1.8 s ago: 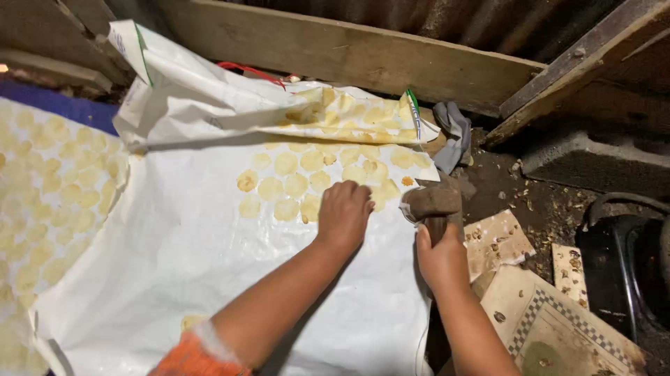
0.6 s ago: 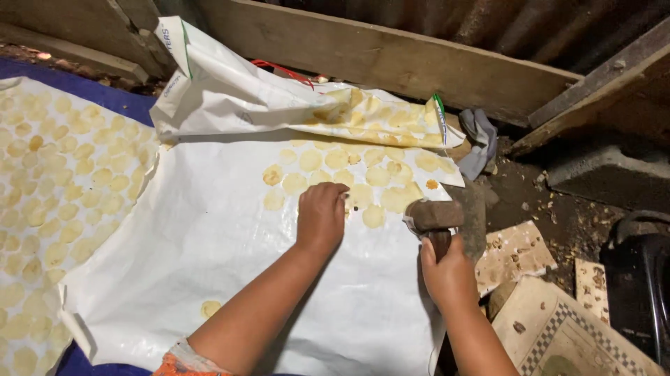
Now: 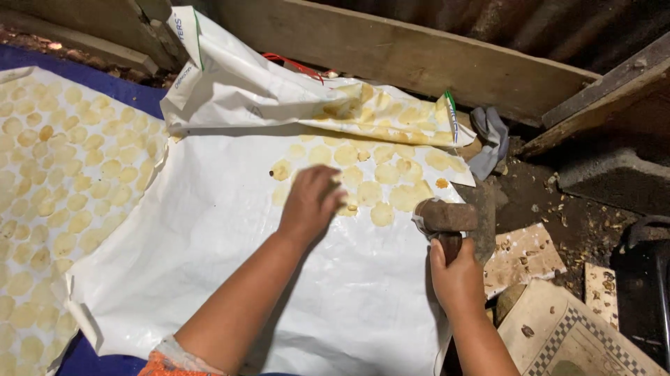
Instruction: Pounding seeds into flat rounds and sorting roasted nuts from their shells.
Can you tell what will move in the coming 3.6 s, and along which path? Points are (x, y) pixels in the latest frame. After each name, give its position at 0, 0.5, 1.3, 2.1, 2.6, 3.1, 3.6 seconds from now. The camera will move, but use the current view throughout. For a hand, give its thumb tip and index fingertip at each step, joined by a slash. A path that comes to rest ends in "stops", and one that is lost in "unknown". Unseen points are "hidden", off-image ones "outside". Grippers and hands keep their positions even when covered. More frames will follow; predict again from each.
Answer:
metal hammer with brown handle: (448, 226) (442, 222) (447, 213) (455, 213) (422, 223) (421, 215) (419, 215)
left hand: (341, 192)/(337, 173) (367, 208)/(371, 207) (342, 214)/(342, 205) (396, 223)/(399, 204) (360, 225)/(356, 199) (365, 230)/(357, 204) (363, 226)/(354, 196)
right hand: (433, 239)/(460, 239) (437, 236)/(455, 233) (438, 233)/(450, 239) (445, 235)/(456, 240) (410, 241)/(435, 241) (409, 234)/(432, 235) (408, 234)/(432, 234)

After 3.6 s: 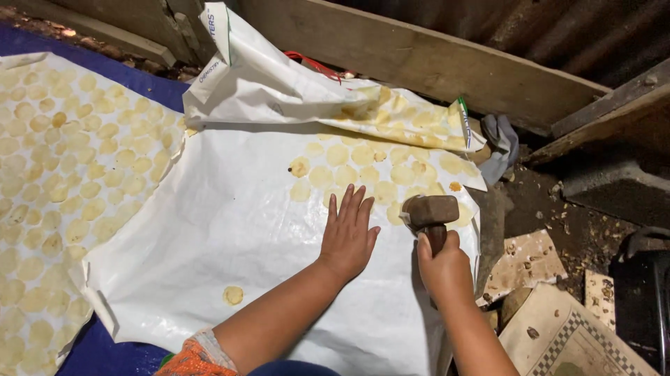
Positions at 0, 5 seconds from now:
metal hammer with brown handle: (433, 219) (567, 370)
white plastic sheet with folded edge: (290, 213) (381, 221)
right hand: (421, 237)/(444, 239) outside

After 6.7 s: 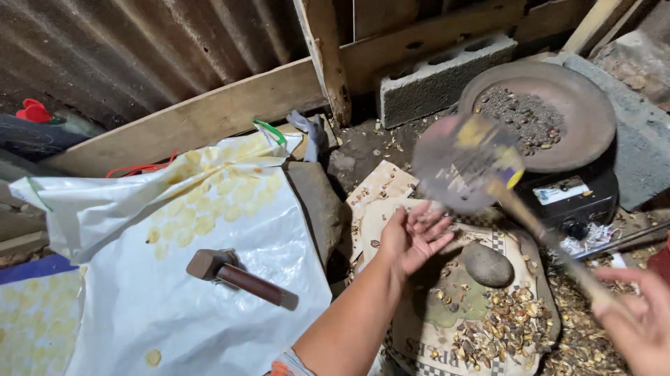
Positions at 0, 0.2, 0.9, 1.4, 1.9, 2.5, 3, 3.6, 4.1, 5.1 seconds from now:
perforated metal skimmer: (500, 192) (529, 154) (535, 153) stops
oval grey stone: (487, 264) (487, 264) (487, 264) (493, 263) (462, 274) (467, 270) (477, 261) (439, 269) (443, 265) (416, 257)
handful of roasted seeds: (422, 230) (409, 255) hidden hidden hidden (438, 272) (428, 276) stops
left hand: (405, 207)/(425, 209) (406, 230)/(414, 234) (434, 271)/(436, 262) (445, 280)/(442, 269) (429, 277)/(431, 260) (436, 277)/(432, 265) (424, 273)/(424, 263) (421, 274)/(423, 257) (418, 269)/(415, 262) (403, 274)/(397, 263)
right hand: (596, 305)/(601, 277) (579, 226)/(591, 214) (528, 302)/(532, 288) (479, 271)/(488, 252) (448, 285)/(454, 258) (454, 284)/(467, 266) (468, 261)/(483, 243) (438, 285)/(440, 255) (435, 268)/(450, 246) (417, 267)/(425, 241)

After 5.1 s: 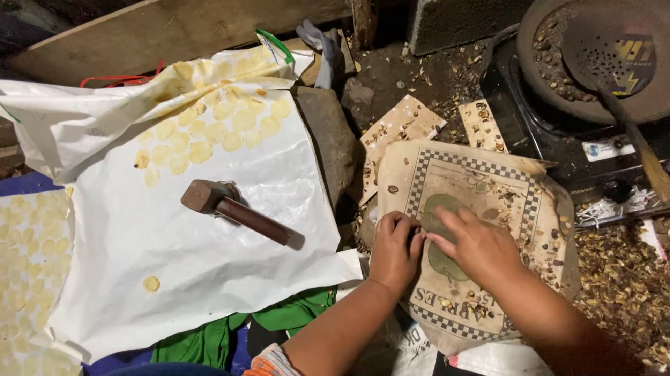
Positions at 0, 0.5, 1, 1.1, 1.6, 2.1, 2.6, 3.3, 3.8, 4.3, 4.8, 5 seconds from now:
metal hammer with brown handle: (233, 210) (233, 210) (233, 210) (233, 210) (233, 210) (233, 210) (233, 210) (233, 210) (233, 210) (233, 210) (233, 210) (220, 206)
oval grey stone: (442, 221) (441, 219) (433, 214) (429, 215) (505, 204) (505, 204) (505, 204) (505, 204) (505, 204) (505, 204) hidden hidden
handful of roasted seeds: (454, 244) (454, 244) (454, 244) (454, 244) (454, 244) (454, 244) (454, 244) (476, 250) (441, 243) (420, 251) (149, 150) (94, 199)
left hand: (421, 237)/(416, 224) (415, 233)/(411, 209) (413, 234)/(408, 219) (414, 235)/(409, 219) (403, 221)/(416, 228) (445, 312)/(452, 301) (438, 242)/(432, 260) (412, 226)/(425, 222) (401, 227)/(416, 227) (413, 230)/(436, 230) (161, 120)/(196, 119) (90, 171)/(119, 170)
right hand: (439, 231)/(450, 202) (437, 224)/(453, 198) (425, 220)/(442, 199) (423, 222)/(440, 201) (474, 238)/(473, 216) (494, 242)/(492, 235) (492, 253)/(494, 248) (469, 251)/(472, 241) (443, 247)/(442, 239) (443, 245)/(444, 224) (299, 213)/(304, 199) (220, 233)/(229, 200)

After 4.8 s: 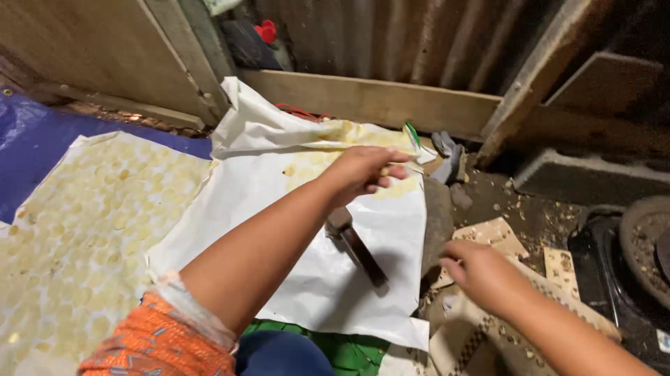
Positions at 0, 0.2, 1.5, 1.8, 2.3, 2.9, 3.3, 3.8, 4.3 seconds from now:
metal hammer with brown handle: (353, 242) (352, 225) (375, 177) (370, 165) (361, 175) (358, 192) (373, 143) (353, 172) (364, 150)
handful of roasted seeds: (385, 171) (295, 177) (308, 176) (310, 181) (303, 181) (294, 182) (304, 178) hidden hidden
left hand: (391, 155)/(404, 164) (294, 157)/(310, 166) (323, 191)/(322, 184) (329, 191)/(328, 187) (317, 193)/(315, 190) (311, 194)/(309, 190) (317, 191)/(316, 186) (307, 200)/(306, 195) (308, 195)/(309, 188)
right hand: (446, 264)/(447, 255) (352, 245)/(367, 225) (357, 184)/(375, 183) (350, 172)/(361, 177) (347, 182)/(364, 188) (346, 192)/(364, 187) (340, 162)/(350, 162) (335, 184)/(354, 185) (333, 168)/(343, 169)

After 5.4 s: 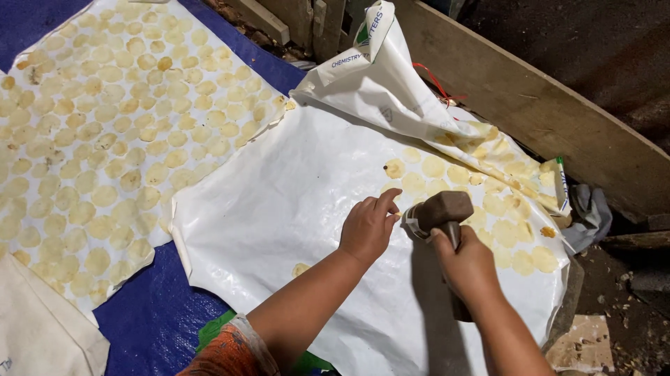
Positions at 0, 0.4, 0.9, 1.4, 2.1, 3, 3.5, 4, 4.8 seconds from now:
metal hammer with brown handle: (444, 222) (456, 212) (427, 227) (458, 212) (434, 206) (415, 209) (427, 219) (450, 335) (462, 341)
white plastic sheet with folded edge: (366, 221) (366, 221) (366, 221) (366, 221) (366, 221) (366, 221) (366, 221) (366, 221) (411, 244)
left hand: (393, 216)/(400, 194) (391, 221)/(395, 196) (371, 238)/(383, 226) (383, 215)/(387, 191) (368, 216)/(376, 195) (366, 215)/(374, 194) (367, 213)/(375, 196) (375, 202)/(380, 189) (443, 265)/(460, 213)
right hand: (437, 234)/(452, 241) (445, 231)/(457, 232) (423, 230)/(447, 231) (440, 230)/(451, 228) (425, 221)/(447, 226) (406, 218)/(430, 221) (417, 228)/(442, 230) (438, 352)/(471, 335) outside/(523, 371)

